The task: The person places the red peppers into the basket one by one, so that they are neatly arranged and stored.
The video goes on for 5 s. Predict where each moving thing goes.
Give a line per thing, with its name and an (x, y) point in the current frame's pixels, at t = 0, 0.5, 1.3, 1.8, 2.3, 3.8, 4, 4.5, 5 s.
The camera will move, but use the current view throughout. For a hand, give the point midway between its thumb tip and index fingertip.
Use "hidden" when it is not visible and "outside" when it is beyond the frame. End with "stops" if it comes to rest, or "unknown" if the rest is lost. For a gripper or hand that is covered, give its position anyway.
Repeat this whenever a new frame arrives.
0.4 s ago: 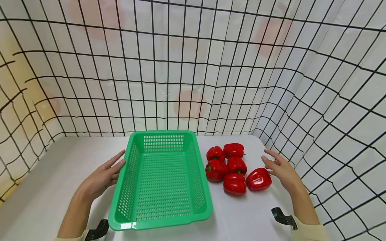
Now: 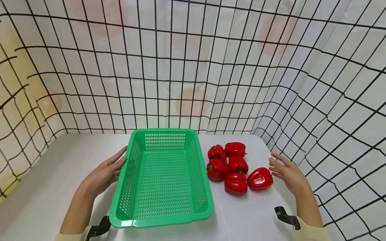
red bell pepper: (260, 179) (260, 179) (259, 179) (259, 177) (258, 174) (257, 157) (252, 149) (230, 136) (203, 129)
right hand: (273, 156) (273, 165) (266, 172) (265, 171) (267, 169) (264, 150) (259, 142) (233, 130) (205, 124)

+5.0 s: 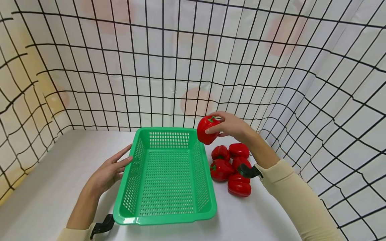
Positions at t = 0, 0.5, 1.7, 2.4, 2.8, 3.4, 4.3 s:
red bell pepper: (208, 130) (180, 130) (152, 142) (157, 147) stops
right hand: (210, 124) (181, 124) (155, 139) (159, 146) stops

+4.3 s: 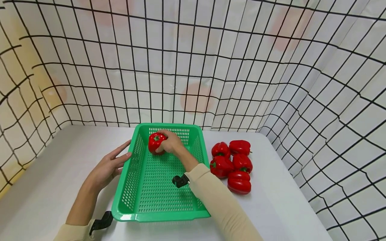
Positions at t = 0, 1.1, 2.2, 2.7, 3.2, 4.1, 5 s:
right hand: (160, 142) (163, 134) (187, 129) (208, 136) (228, 149) (243, 173) (246, 182)

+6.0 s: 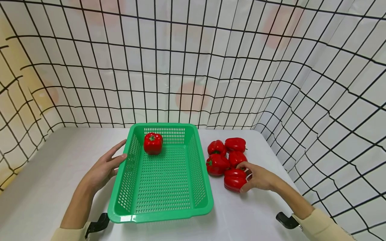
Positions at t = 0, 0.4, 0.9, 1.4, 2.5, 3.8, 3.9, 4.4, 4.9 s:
red bell pepper: (235, 179) (236, 180) (235, 182) (238, 179) (236, 178) (234, 158) (233, 156) (223, 142) (206, 133)
right hand: (240, 180) (241, 180) (239, 181) (239, 177) (235, 179) (234, 155) (233, 152) (224, 138) (208, 130)

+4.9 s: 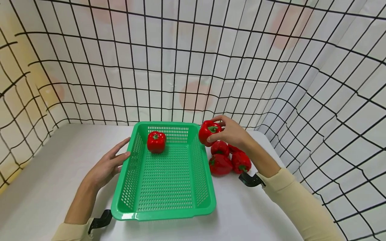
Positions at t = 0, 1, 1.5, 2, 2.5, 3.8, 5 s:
red bell pepper: (210, 133) (184, 131) (178, 135) (177, 138) (177, 140) (176, 143) (177, 144)
right hand: (213, 130) (187, 128) (179, 132) (178, 136) (178, 137) (178, 142) (185, 134)

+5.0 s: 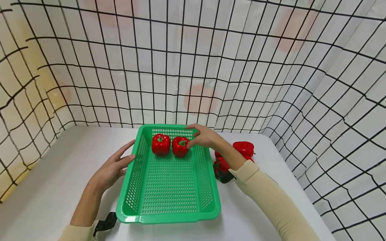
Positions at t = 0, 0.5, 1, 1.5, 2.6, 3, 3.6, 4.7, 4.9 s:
red bell pepper: (223, 166) (223, 166) (223, 166) (223, 166) (224, 168) (223, 168) (223, 168) (223, 160) (224, 156)
right hand: (189, 137) (204, 137) (217, 143) (221, 151) (223, 164) (222, 166) (223, 168) (224, 160) (225, 155)

